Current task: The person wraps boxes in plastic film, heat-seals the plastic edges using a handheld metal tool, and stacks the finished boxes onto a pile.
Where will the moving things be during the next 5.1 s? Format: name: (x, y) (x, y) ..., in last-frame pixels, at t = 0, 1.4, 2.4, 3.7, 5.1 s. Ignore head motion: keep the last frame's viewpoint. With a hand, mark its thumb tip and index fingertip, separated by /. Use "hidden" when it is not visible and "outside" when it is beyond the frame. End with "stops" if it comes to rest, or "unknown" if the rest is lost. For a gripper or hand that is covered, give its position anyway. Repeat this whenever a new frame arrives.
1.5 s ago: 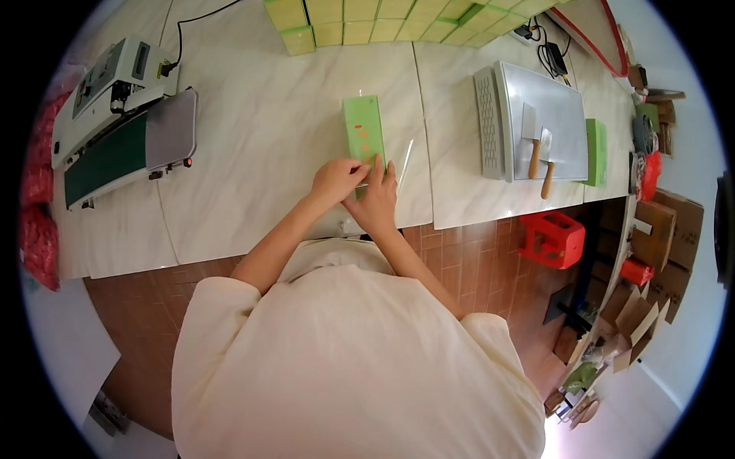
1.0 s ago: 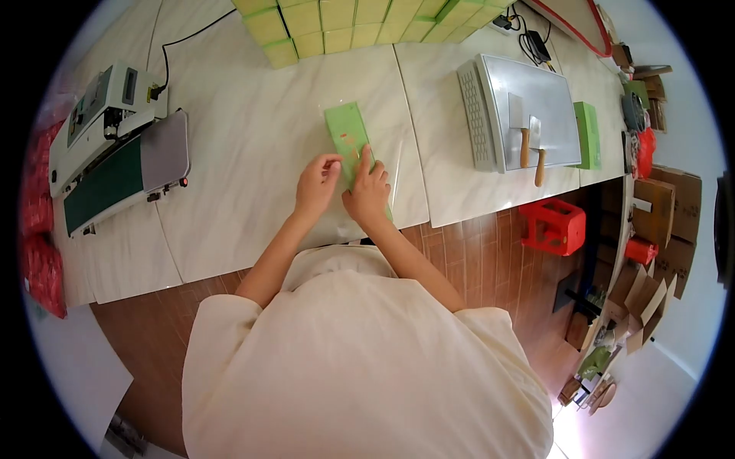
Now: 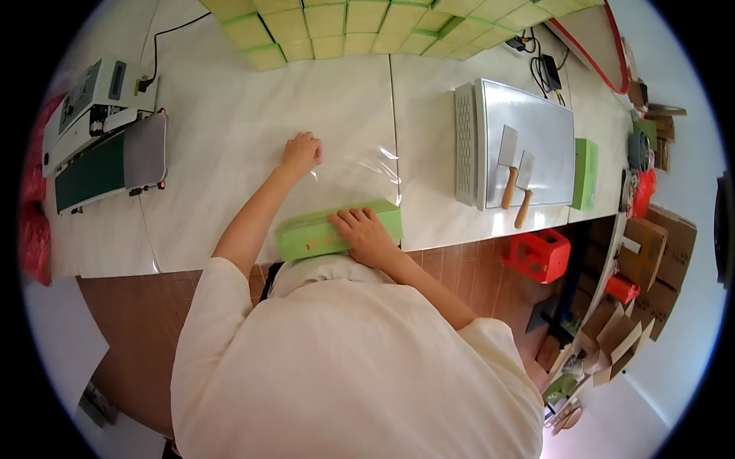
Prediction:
long green box with yellow ends: (339, 231) (339, 198) (340, 195) (343, 190) (335, 195)
clear plastic film sheet: (354, 181) (362, 244) (370, 247) (425, 247) (407, 232)
left hand: (318, 160)/(315, 154) (322, 189)/(325, 183) (328, 205)/(333, 181) (329, 213)/(331, 181) (321, 218)/(315, 179)
right hand: (352, 243)/(331, 217) (350, 201)/(336, 174) (358, 203)/(348, 175) (406, 215)/(411, 208) (413, 207)/(416, 201)

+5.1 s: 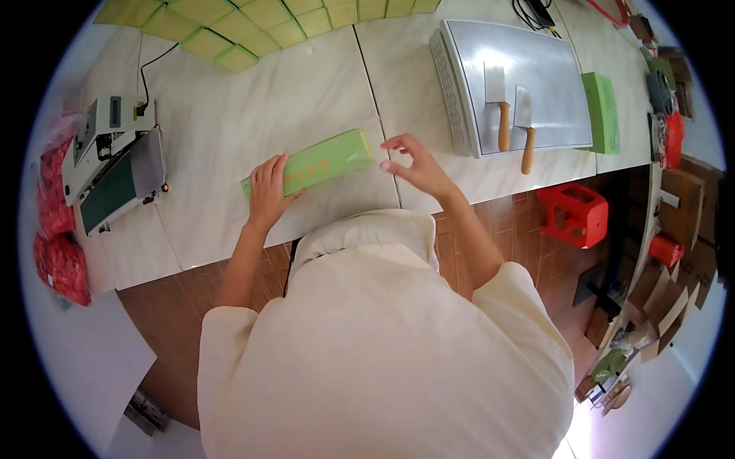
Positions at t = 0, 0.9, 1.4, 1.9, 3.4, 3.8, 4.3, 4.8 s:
left hand: (302, 191)/(285, 152) (320, 185)/(311, 147) (245, 182)/(225, 172) (325, 184)/(330, 164) (329, 182)/(326, 180) (327, 180)/(320, 175) (269, 191)/(263, 187) (269, 190)/(263, 187)
right hand: (383, 160)/(389, 154) (365, 160)/(368, 128) (361, 173)/(345, 156) (377, 163)/(377, 146) (372, 173)/(376, 145) (360, 173)/(360, 169) (360, 170)/(361, 166) (369, 174)/(373, 170)

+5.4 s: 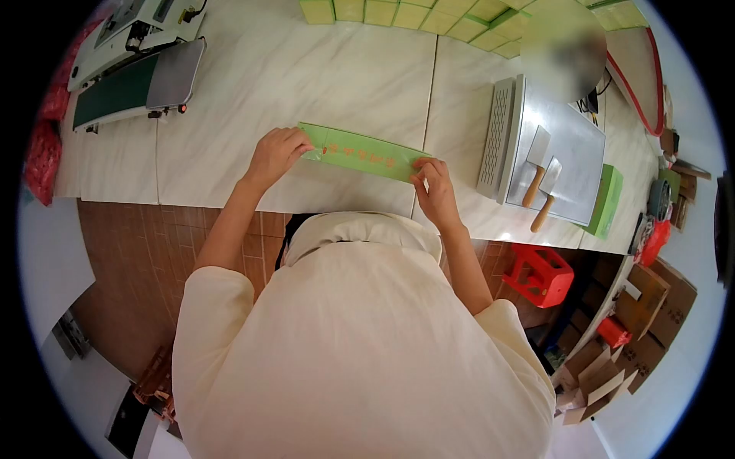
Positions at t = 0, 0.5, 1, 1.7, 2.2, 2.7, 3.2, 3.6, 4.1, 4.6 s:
left hand: (310, 146)/(301, 145) (312, 141)/(304, 140) (313, 142)/(304, 140) (314, 140)/(305, 138) (314, 139)/(303, 137) (314, 138)/(304, 136) (273, 122)/(266, 123) (312, 139)/(312, 121) (324, 134)/(321, 125) (324, 131)/(321, 125)
right hand: (416, 179)/(421, 177) (416, 176)/(422, 174) (416, 173)/(423, 172) (417, 170)/(421, 169) (420, 167)/(425, 167) (397, 170)/(391, 156) (340, 173)/(323, 146) (344, 161)/(328, 134) (457, 149)/(466, 132) (531, 172)/(540, 178)

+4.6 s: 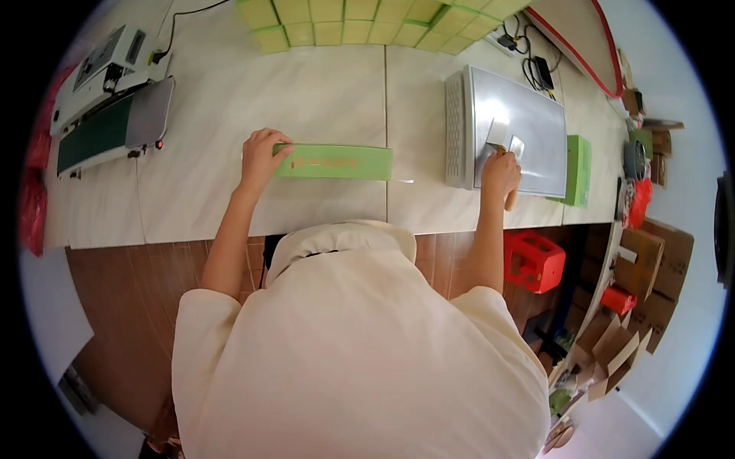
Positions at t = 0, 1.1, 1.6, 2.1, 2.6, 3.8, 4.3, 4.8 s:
metal spatula with wooden handle: (497, 145) (354, 148) (351, 170) (371, 193) (388, 193) (302, 170) (307, 150) (353, 165)
left hand: (290, 148)/(286, 143) (292, 148)/(288, 144) (291, 147)/(287, 143) (291, 147)/(288, 142) (290, 147)/(286, 142) (251, 154)/(257, 161) (254, 155)/(257, 162) (257, 162)/(261, 169)
right hand: (493, 154)/(504, 158) (362, 150)/(362, 148) (349, 183)/(358, 180) (365, 203)/(376, 206) (382, 203)/(392, 207) (310, 173)/(315, 169) (315, 152)/(321, 154) (357, 172)/(365, 170)

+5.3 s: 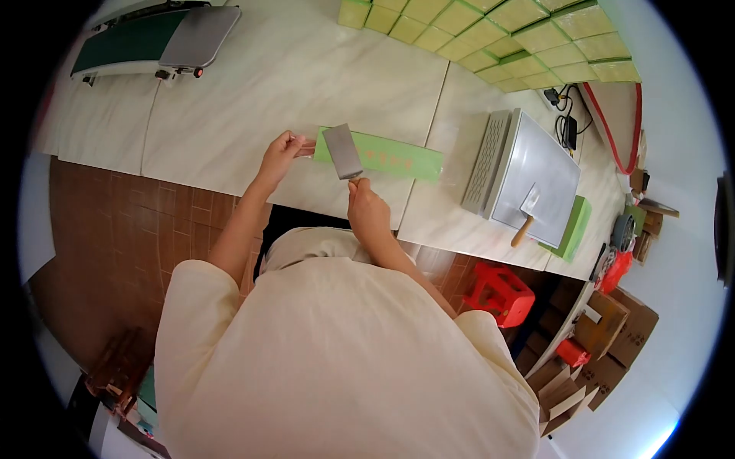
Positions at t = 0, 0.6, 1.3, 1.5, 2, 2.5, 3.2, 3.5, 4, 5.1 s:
long green box with yellow ends: (378, 154) (379, 153) (369, 151) (376, 151) (374, 150) (378, 151) (393, 127) (424, 145) (412, 137) (416, 136)
clear plastic film sheet: (378, 154) (379, 153) (369, 151) (376, 151) (374, 150) (378, 151) (393, 127) (424, 145) (412, 137) (416, 136)
metal spatula with wooden handle: (351, 176) (313, 158) (431, 197) (444, 200) (521, 188) stops
metal spatula with wooden handle: (527, 215) (527, 215) (527, 215) (527, 215) (527, 215) (527, 215) (527, 215) (527, 215) (534, 214) (460, 197)
left hand: (302, 135)/(303, 145) (296, 138)/(305, 139) (296, 135)/(305, 142) (296, 132)/(304, 139) (281, 115)/(289, 120) (266, 139)/(275, 141) (343, 82)/(369, 70) (408, 111)/(408, 105) (436, 166)/(424, 154) (412, 150)/(410, 139)
right hand: (349, 187)/(358, 191) (311, 166)/(321, 169) (429, 201)/(430, 210) (445, 205)/(444, 210) (517, 188)/(515, 197) (360, 164)/(378, 126) (378, 166)/(416, 134) (525, 195)/(538, 194) (527, 216)/(529, 224) (462, 210)/(472, 204)

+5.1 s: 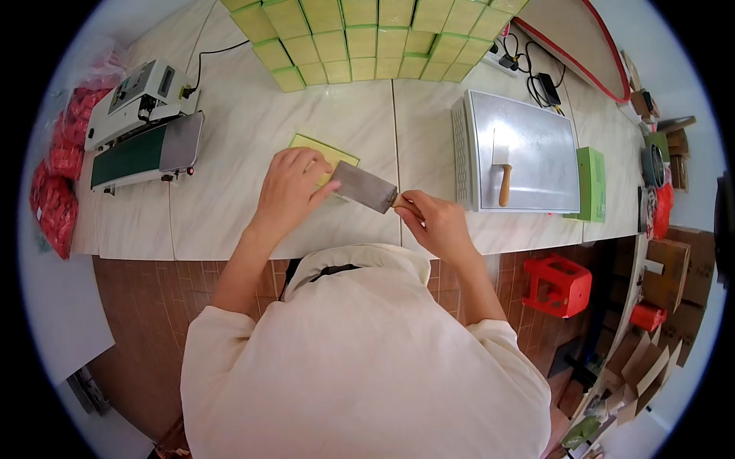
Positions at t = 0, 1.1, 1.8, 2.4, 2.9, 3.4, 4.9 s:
long green box with yellow ends: (324, 164) (318, 165) (317, 161) (308, 150) (317, 156) (329, 147) (329, 147)
clear plastic film sheet: (324, 164) (318, 165) (317, 161) (308, 150) (317, 156) (329, 147) (329, 147)
metal spatula with wooden handle: (394, 199) (401, 215) (373, 199) (370, 173) (370, 174) (487, 169) (528, 181)
left hand: (328, 177)/(321, 169) (313, 169)/(308, 166) (313, 154)/(311, 153) (311, 152)/(311, 144) (321, 159)/(319, 159) (289, 171)/(267, 122) (329, 195)/(323, 186)
right hand: (400, 209)/(408, 200) (404, 227)/(413, 221) (382, 206)/(391, 202) (379, 181)/(387, 178) (377, 178)/(389, 182) (511, 174)/(500, 186) (477, 152)/(484, 144)

